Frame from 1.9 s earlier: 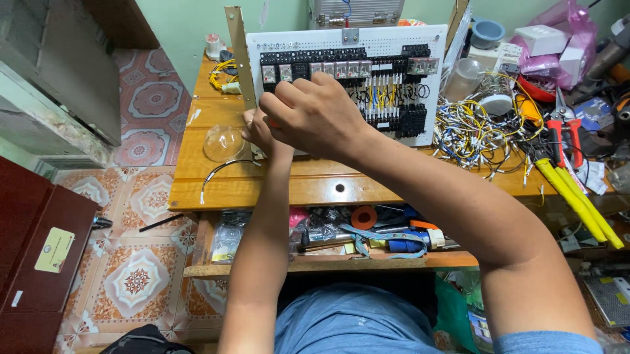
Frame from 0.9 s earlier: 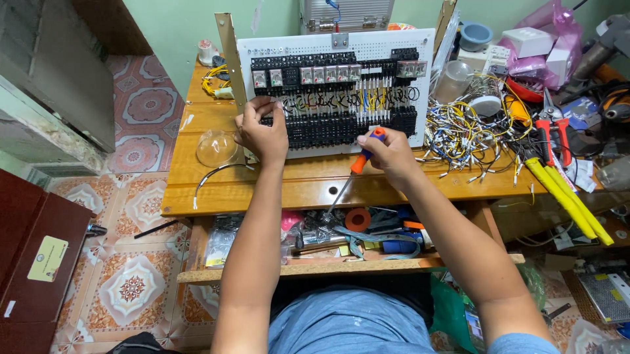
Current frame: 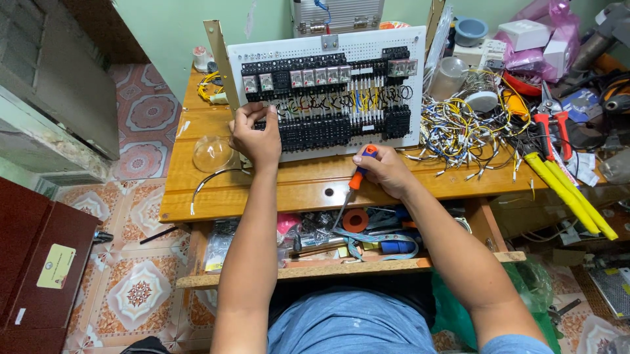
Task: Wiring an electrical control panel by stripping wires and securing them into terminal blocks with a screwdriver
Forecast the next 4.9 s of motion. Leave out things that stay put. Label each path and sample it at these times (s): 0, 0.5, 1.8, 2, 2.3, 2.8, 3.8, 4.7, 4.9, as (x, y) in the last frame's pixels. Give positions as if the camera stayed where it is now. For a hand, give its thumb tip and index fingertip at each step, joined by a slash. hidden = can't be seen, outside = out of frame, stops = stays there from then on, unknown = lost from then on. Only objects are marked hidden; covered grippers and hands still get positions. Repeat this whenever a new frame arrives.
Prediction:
orange and blue screwdriver: (357, 178) (357, 179) (357, 179) (357, 179) (356, 179) (365, 173) (517, 139) stops
left hand: (270, 109)/(260, 109) (269, 109)/(262, 110) (269, 108)/(268, 106) (269, 109)/(267, 106) (268, 109)/(266, 106) (269, 110)/(266, 107) (272, 112)/(270, 108) stops
right hand: (352, 158)/(355, 162) (351, 160)/(354, 163) (351, 163)/(355, 165) (351, 161)/(354, 164) (351, 162)/(355, 164) (360, 152)/(363, 159) (501, 148)/(505, 144) (501, 137)/(510, 140) (500, 138)/(507, 143)

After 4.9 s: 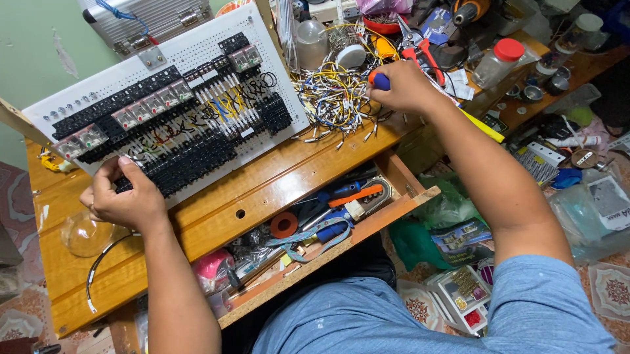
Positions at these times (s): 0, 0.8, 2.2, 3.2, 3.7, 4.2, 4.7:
orange and blue screwdriver: (381, 83) (375, 86) (368, 100) (255, 160) (254, 165) (256, 155) (257, 153)
left hand: (121, 161)/(116, 159) (120, 162)/(115, 160) (122, 157)/(114, 152) (236, 182)/(235, 172) (233, 178)/(229, 175) (232, 177)/(235, 184) (228, 177)/(233, 180)
right hand: (367, 91)/(376, 92) (370, 97)/(384, 99) (345, 116)/(339, 110) (238, 173)/(239, 171) (235, 180)/(234, 175) (231, 159)/(235, 162) (234, 160)/(241, 166)

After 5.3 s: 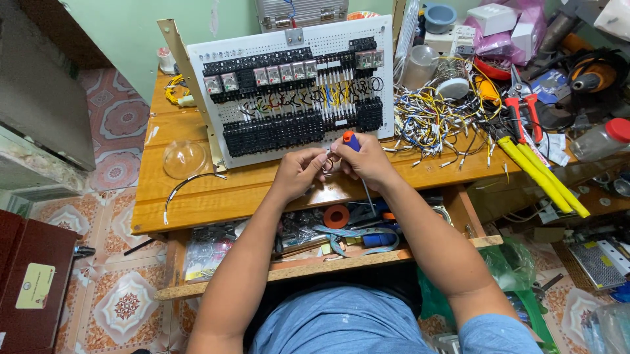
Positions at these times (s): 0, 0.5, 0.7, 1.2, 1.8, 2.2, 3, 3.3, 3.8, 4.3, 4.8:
orange and blue screwdriver: (353, 146) (350, 148) (349, 148) (350, 147) (342, 155) (352, 146) (346, 151) stops
short black wire with white ferrules: (328, 163) (326, 166) (326, 164) (326, 166) (321, 156) (325, 147) (321, 143) stops
left hand: (326, 155)/(333, 156) (327, 159)/(330, 158) (326, 158)/(327, 155) (326, 156)/(329, 156) (317, 148)/(318, 144) (321, 152)/(321, 148) (316, 145)/(317, 147) stops
right hand: (333, 149)/(335, 151) (330, 152)/(332, 154) (329, 151)/(329, 154) (330, 150)/(332, 153) (321, 165)/(325, 163) (329, 146)/(330, 146) (322, 152)/(325, 151) (320, 158)/(322, 156) stops

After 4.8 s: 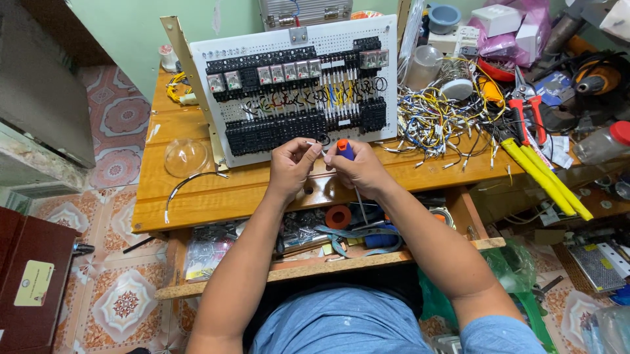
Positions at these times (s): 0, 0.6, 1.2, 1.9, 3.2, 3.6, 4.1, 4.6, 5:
left hand: (320, 146)/(320, 146) (325, 149)/(321, 142) (324, 151)/(317, 141) (323, 148)/(319, 139) (324, 146)/(318, 138) (318, 142)/(310, 133) (321, 144)/(316, 140) (319, 142)/(324, 147) (321, 142)/(322, 145)

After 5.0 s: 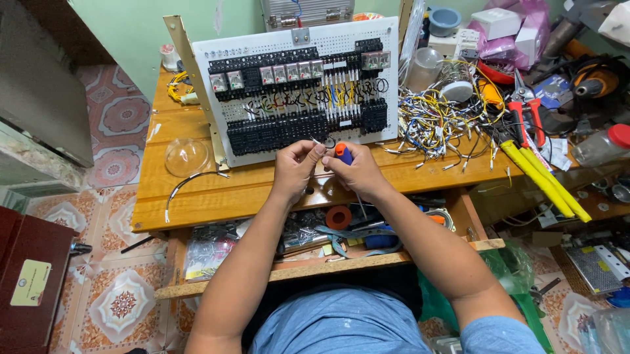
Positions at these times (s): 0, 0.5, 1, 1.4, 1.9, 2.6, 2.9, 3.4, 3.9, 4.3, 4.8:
orange and blue screwdriver: (345, 156) (346, 155) (346, 156) (344, 156) (342, 161) (340, 162) stops
short black wire with white ferrules: (327, 144) (325, 144) (324, 144) (323, 144) (241, 107) (245, 110) stops
left hand: (323, 143)/(324, 145) (322, 144)/(323, 149) (323, 147)/(325, 151) (323, 146)/(319, 143) (242, 103)/(238, 101) (248, 109)/(245, 107) (248, 109)/(245, 106) (244, 110)/(244, 104) (246, 110)/(245, 106) (241, 112)/(242, 106) (244, 110)/(246, 109)
right hand: (323, 160)/(326, 160) (325, 159)/(326, 158) (324, 159)/(325, 160) (324, 161)/(326, 161) (319, 164)/(323, 165) (319, 166)/(322, 168) (318, 167)/(321, 169) (318, 170)/(321, 171) (316, 172)/(319, 173) stops

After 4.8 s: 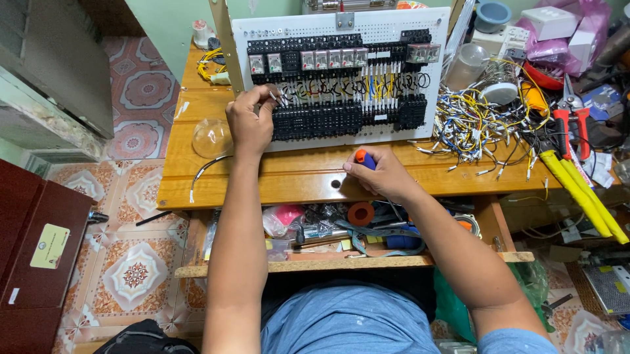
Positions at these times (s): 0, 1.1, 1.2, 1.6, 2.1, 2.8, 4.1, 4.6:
orange and blue screwdriver: (368, 161) (367, 162) (366, 162) (367, 162) (363, 164) (345, 138) hidden hidden
right hand: (344, 167)/(346, 168) (342, 168)/(344, 170) (343, 167)/(345, 169) (343, 168)/(346, 169) (341, 172)/(343, 173) (329, 145)/(330, 126) (275, 145)/(270, 136) (271, 142)/(254, 129)

